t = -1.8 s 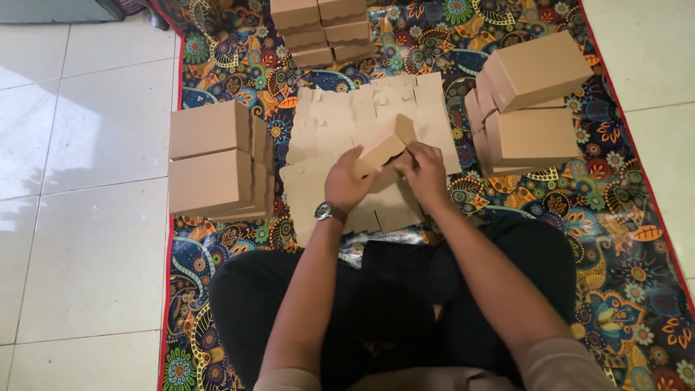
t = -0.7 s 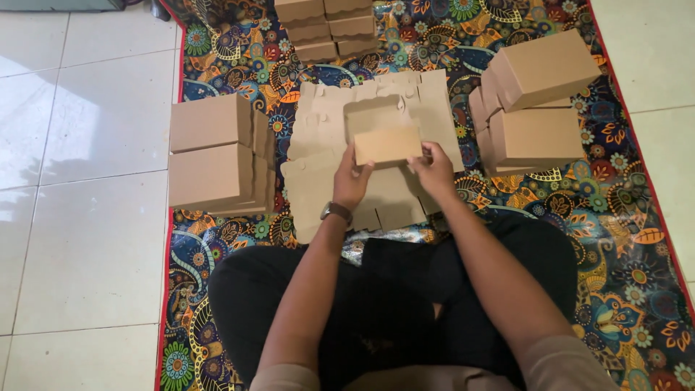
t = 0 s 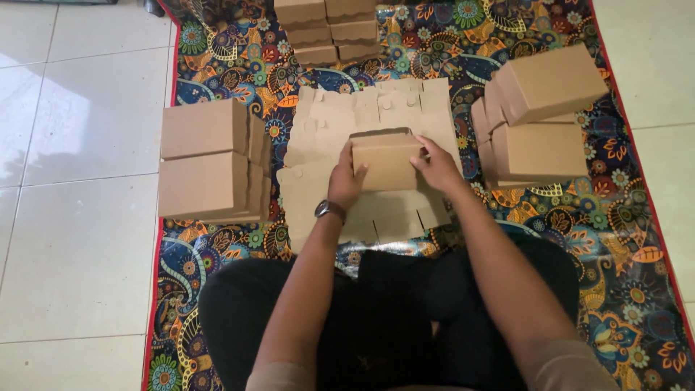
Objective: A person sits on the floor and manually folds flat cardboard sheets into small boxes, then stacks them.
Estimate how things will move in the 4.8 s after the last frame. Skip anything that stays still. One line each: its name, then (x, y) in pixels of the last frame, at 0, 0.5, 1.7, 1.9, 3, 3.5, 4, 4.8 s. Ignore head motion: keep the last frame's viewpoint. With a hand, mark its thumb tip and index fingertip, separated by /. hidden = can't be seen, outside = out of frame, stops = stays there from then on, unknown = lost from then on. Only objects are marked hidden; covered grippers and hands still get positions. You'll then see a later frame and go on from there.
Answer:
small folded brown cardboard box: (386, 163) (384, 147) (579, 134) (573, 140) (569, 145) stops
die-cut brown cardboard box blank: (358, 204) (358, 204) (358, 204) (367, 199) (376, 177) (396, 152) (374, 148) (368, 141)
left hand: (366, 167)/(348, 141) (364, 145)/(345, 137) (396, 190)/(389, 162) (389, 236)/(383, 188) (382, 165)/(381, 143) (355, 159)/(347, 154) (345, 184)/(337, 178) (358, 173)/(360, 163)
right hand: (410, 157)/(416, 137) (411, 141)/(420, 131) (590, 166)/(618, 128) (591, 169)/(611, 138) (431, 166)/(431, 164) (371, 191)/(370, 186) (416, 201)/(431, 183) (398, 170)/(399, 159)

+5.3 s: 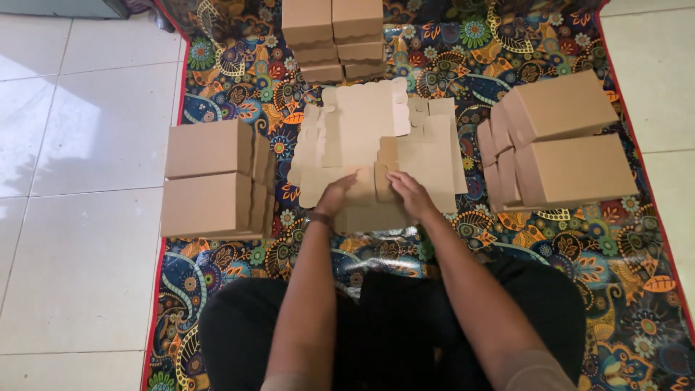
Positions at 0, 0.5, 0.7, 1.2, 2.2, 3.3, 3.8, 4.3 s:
die-cut brown cardboard box blank: (367, 155) (363, 153) (365, 155) (370, 149) (380, 182) (376, 198) (374, 214) (378, 215)
left hand: (353, 180)/(357, 173) (359, 184)/(361, 170) (364, 181)/(365, 172) (378, 185)/(375, 166) (364, 196)/(340, 182) (350, 183)/(332, 182) (363, 198)/(355, 176) (347, 177)/(342, 181)
right hand: (389, 182)/(384, 176) (385, 175)/(372, 169) (379, 181)/(370, 175) (367, 189)/(373, 169) (405, 193)/(412, 175) (404, 177)/(412, 177) (381, 188)/(389, 174) (395, 170)/(399, 178)

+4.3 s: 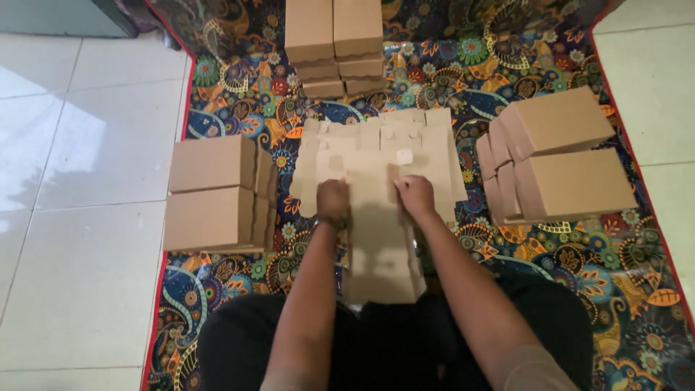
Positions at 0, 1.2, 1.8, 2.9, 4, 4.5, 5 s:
die-cut brown cardboard box blank: (378, 223) (382, 223) (386, 189) (385, 182) (386, 183) (384, 186) (386, 194)
left hand: (348, 185)/(343, 189) (353, 187)/(351, 155) (371, 274)/(381, 237) (354, 226)/(357, 208) (370, 241)/(376, 210) (372, 233)/(364, 226) (365, 213)/(358, 206)
right hand: (396, 179)/(399, 186) (402, 182)/(405, 159) (403, 265)/(390, 232) (408, 224)/(407, 213) (404, 239)/(397, 210) (427, 227)/(416, 212) (419, 214)/(427, 204)

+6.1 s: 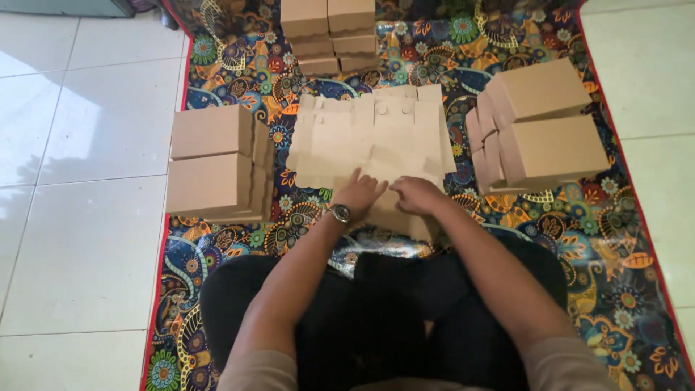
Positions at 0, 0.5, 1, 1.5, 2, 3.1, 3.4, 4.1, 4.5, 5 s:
die-cut brown cardboard box blank: (400, 198) (387, 196) (377, 207) (373, 208) (370, 209) (373, 196) (370, 193) (366, 192) (373, 168) (393, 150)
left hand: (366, 212)/(384, 182) (388, 222)/(383, 201) (356, 159)/(358, 149) (335, 161)/(340, 153) (326, 173)/(336, 168) (380, 214)/(376, 182) (381, 215)/(372, 193) (368, 236)/(368, 232) (380, 224)/(379, 214) (355, 191)/(338, 187)
right hand: (397, 206)/(398, 196) (396, 158)/(393, 141) (386, 155)/(383, 149) (393, 155)/(390, 147) (394, 164)/(384, 162) (401, 173)/(389, 171) (388, 197)/(373, 180) (381, 155)/(375, 152) (387, 164)/(384, 158) (364, 235)/(367, 223)

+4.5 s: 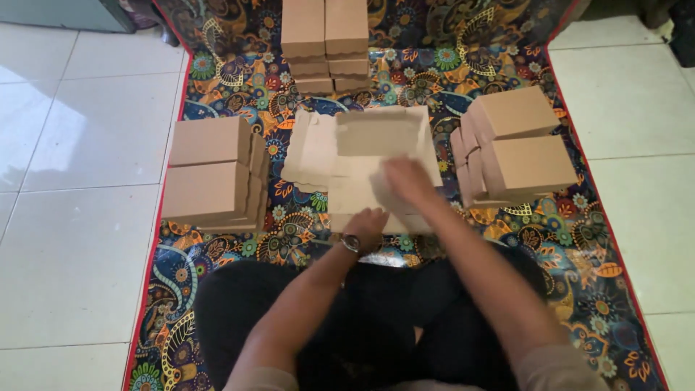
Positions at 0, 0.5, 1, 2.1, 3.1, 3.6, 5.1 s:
die-cut brown cardboard box blank: (377, 176) (395, 160) (398, 161) (397, 158) (401, 159) (396, 156) (361, 152)
left hand: (380, 231)/(379, 221) (355, 199)/(338, 195) (347, 203)/(345, 202) (367, 200)/(361, 189) (377, 205)/(367, 203) (382, 198)/(367, 191) (371, 199)/(372, 201)
right hand: (391, 172)/(389, 167) (365, 240)/(368, 228) (377, 207)/(380, 211) (379, 198)/(378, 198) (375, 206)/(372, 201) (372, 207)/(369, 200) (387, 199)/(392, 201)

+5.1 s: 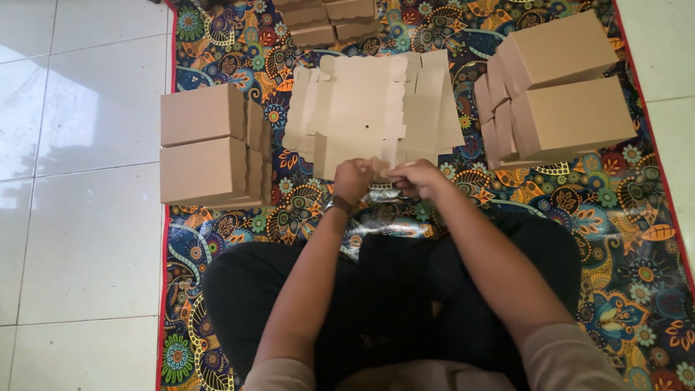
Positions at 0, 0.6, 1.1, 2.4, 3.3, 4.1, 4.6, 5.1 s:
die-cut brown cardboard box blank: (357, 122) (357, 120) (357, 121) (356, 124) (354, 124) (428, 114) (419, 117) (407, 125)
left hand: (372, 173)/(373, 175) (370, 171)/(376, 169) (371, 170)/(377, 165) (375, 173)/(382, 164) (365, 161)/(362, 145) (410, 170)/(406, 145) (357, 143)/(358, 131) (358, 153)/(357, 154)
right hand: (389, 171)/(396, 172) (385, 166)/(389, 170) (383, 166)/(388, 170) (383, 170)/(383, 170) (393, 167)/(393, 163) (428, 107)/(432, 104) (391, 133)/(388, 130) (377, 149)/(374, 148)

